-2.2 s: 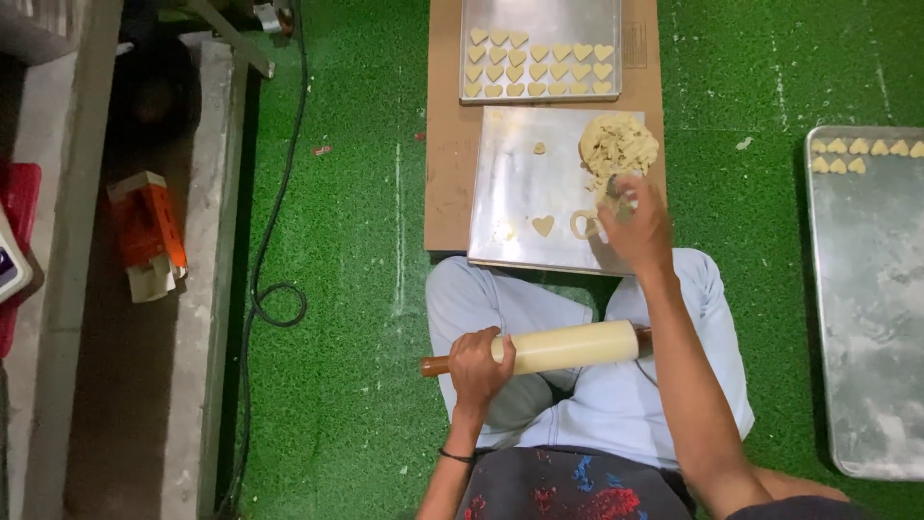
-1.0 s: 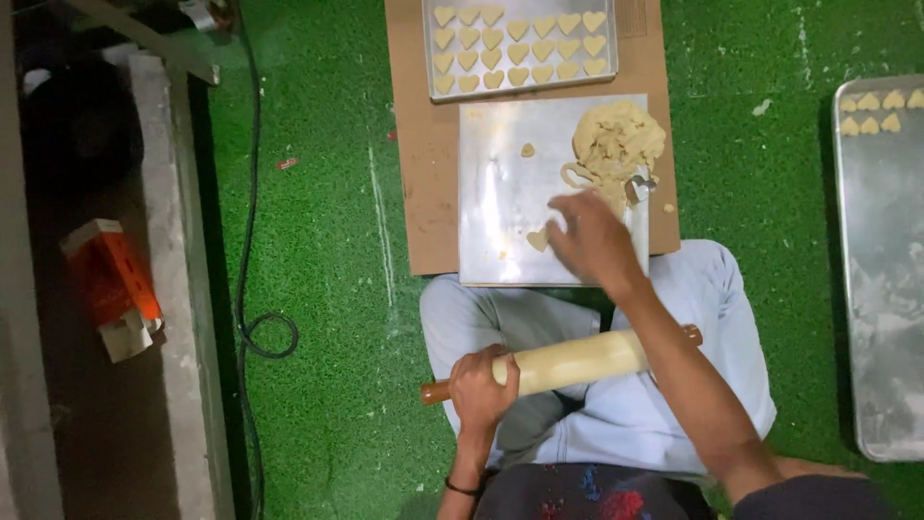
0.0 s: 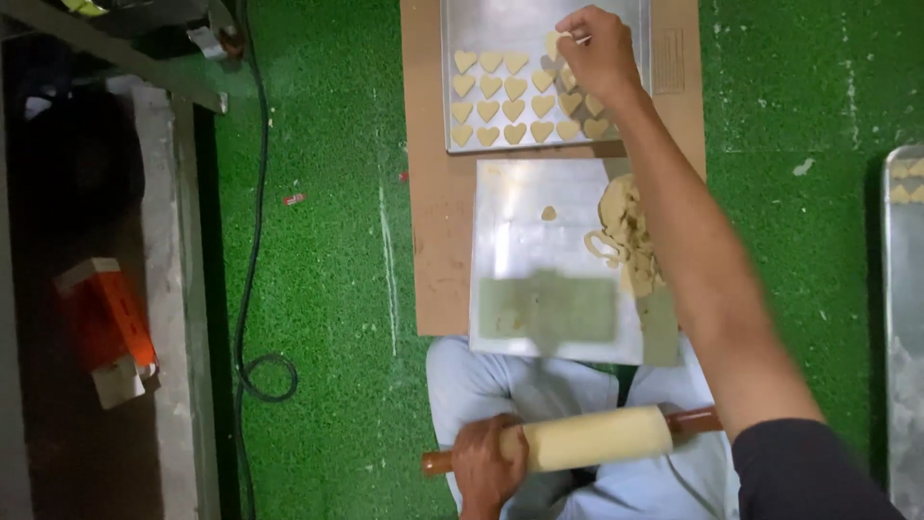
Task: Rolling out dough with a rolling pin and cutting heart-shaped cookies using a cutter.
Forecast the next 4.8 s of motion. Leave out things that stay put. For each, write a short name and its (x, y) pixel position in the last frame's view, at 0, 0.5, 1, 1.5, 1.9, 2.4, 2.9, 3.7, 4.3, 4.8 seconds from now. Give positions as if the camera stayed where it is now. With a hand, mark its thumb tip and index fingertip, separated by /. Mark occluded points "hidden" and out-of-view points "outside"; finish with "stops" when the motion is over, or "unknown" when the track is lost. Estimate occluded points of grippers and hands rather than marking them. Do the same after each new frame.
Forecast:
cream rolling pin with wooden handles: (580, 439) (584, 447) (583, 415) (578, 367) (570, 374) (591, 372) (607, 352) (607, 348) (579, 365) (570, 382)
small lump of dough: hidden hidden hidden hidden hidden hidden hidden hidden (662, 229) (596, 350)
left hand: (520, 437)/(515, 422) (519, 438)/(516, 424) (523, 421)/(516, 410) (530, 412)/(518, 405) (523, 454)/(510, 441) (523, 460)/(510, 444) (518, 459)/(503, 453) (512, 454)/(496, 446) (525, 442)/(509, 426) (563, 465)/(538, 423)
right hand: (566, 44)/(562, 31) (555, 52)/(547, 44) (562, 53)/(562, 27) (638, 366)/(635, 347) (643, 328)/(642, 306) (643, 218)/(648, 191) (651, 188)/(662, 184) (667, 199)/(643, 179) (657, 246)/(663, 222) (600, 365)/(599, 347)

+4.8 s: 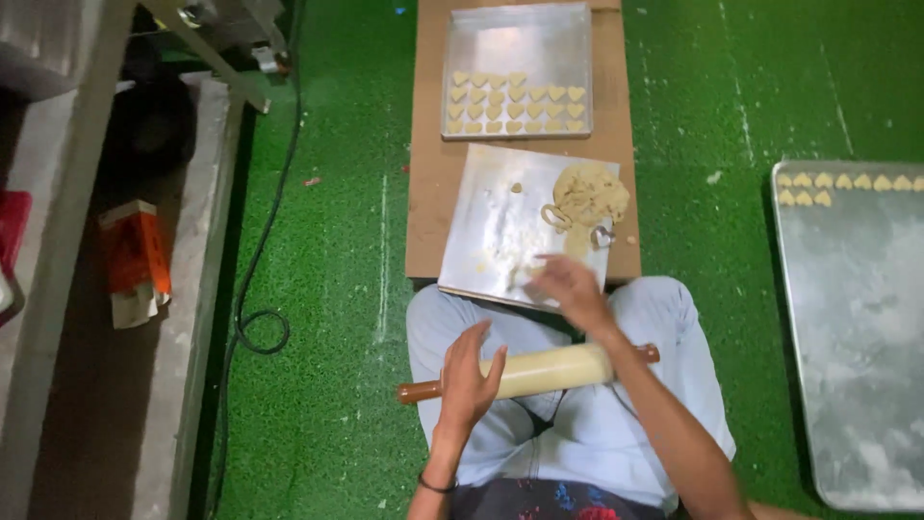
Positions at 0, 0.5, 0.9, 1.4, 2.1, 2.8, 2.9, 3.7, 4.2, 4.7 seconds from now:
small lump of dough: (534, 270) (533, 318) (527, 318) (528, 319) (527, 351) (525, 381) stops
left hand: (505, 349)/(488, 323) (531, 330)/(532, 303) (526, 327)/(528, 312) (527, 331)/(522, 298) (524, 361)/(528, 341) (526, 382)/(530, 371) (528, 389)/(532, 377) (525, 389)/(523, 377) (539, 401)/(535, 374) (530, 398)/(531, 380)
right hand: (537, 279)/(537, 270) (538, 326)/(534, 315) (534, 328)/(532, 311) (535, 328)/(536, 312) (539, 362)/(531, 342) (534, 385)/(532, 379) (535, 393)/(534, 380) (539, 402)/(539, 386) (539, 397)/(539, 373) (540, 397)/(537, 378)

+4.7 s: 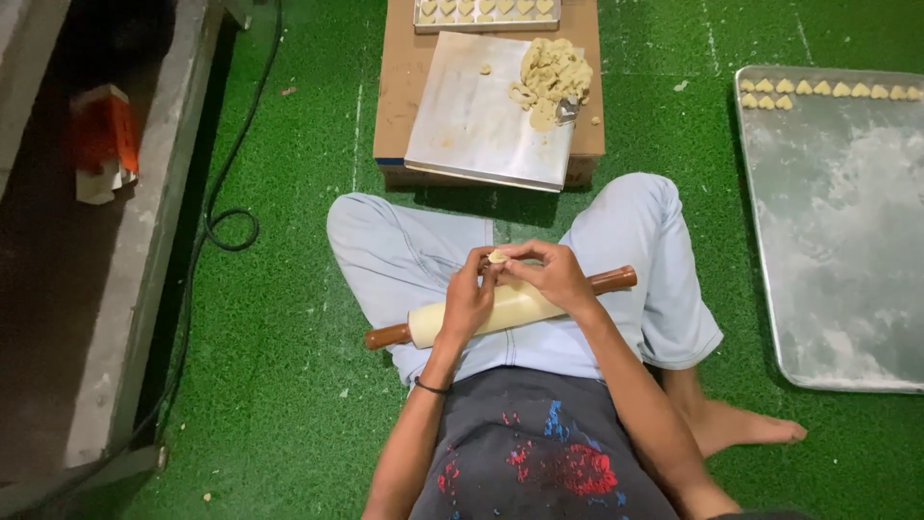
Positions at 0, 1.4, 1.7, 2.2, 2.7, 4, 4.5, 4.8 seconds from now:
small lump of dough: (497, 257) (496, 258) (498, 254) (500, 255) (498, 253) (493, 247) (491, 252) (476, 248)
left hand: (497, 268)/(498, 249) (489, 258)/(488, 253) (491, 255)/(492, 245) (504, 265)/(508, 252) (500, 259)/(504, 239) (495, 259)/(494, 244) (499, 262)/(490, 243) (486, 251)/(484, 245)
right hand: (508, 269)/(505, 252) (507, 267)/(508, 252) (508, 266)/(507, 254) (509, 267)/(508, 248) (511, 263)/(509, 250) (500, 254)/(498, 238) (502, 257)/(497, 249) (490, 268)/(486, 239)

